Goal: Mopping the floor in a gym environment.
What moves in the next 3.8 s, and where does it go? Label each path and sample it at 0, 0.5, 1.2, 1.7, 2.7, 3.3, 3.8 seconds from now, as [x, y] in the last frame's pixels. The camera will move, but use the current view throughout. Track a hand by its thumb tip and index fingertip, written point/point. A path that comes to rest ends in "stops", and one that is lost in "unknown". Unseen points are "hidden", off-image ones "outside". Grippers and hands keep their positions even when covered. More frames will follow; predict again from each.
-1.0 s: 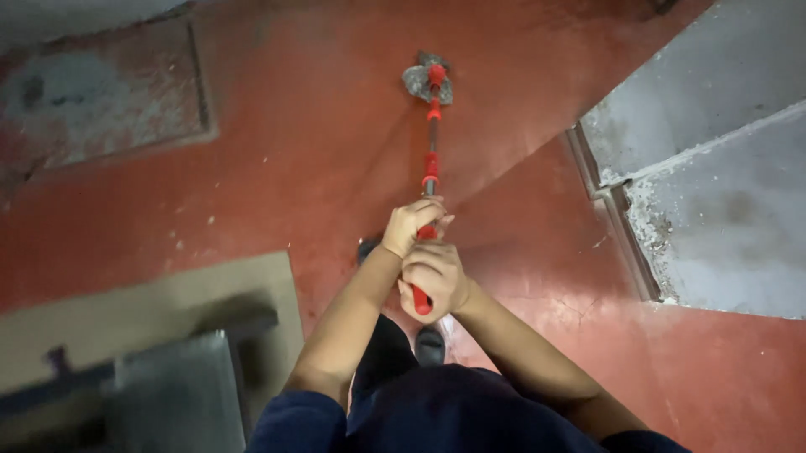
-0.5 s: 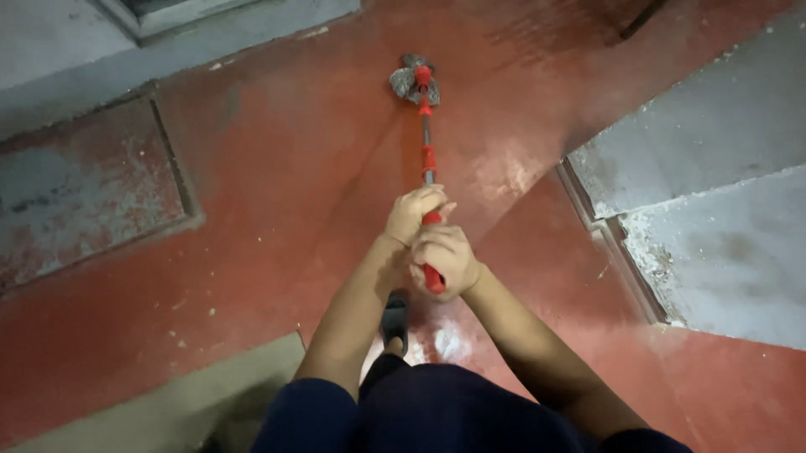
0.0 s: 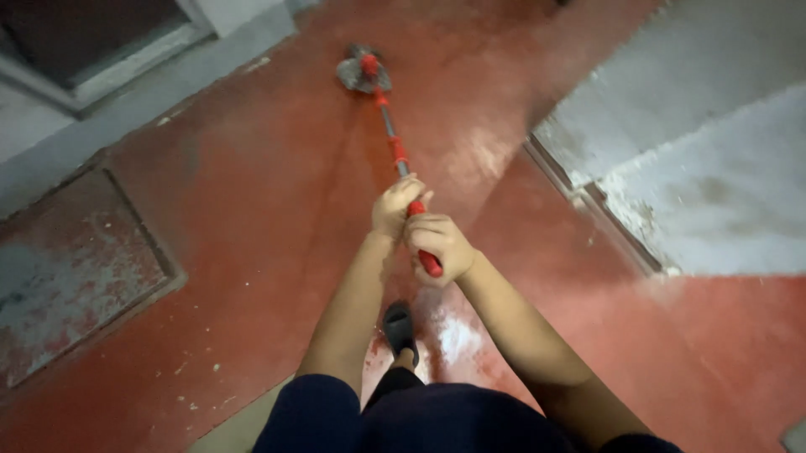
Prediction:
red-handled string mop: [398, 150] [488, 287] [606, 432] [522, 215] [610, 229] outside [747, 444]
left hand: [429, 193]/[422, 191] [513, 313]/[502, 317] outside [530, 269]/[514, 267] [606, 281]/[610, 275] outside outside
right hand: [419, 263]/[421, 253] [526, 433]/[536, 425] outside [541, 336]/[546, 334] [691, 333]/[699, 334] outside outside

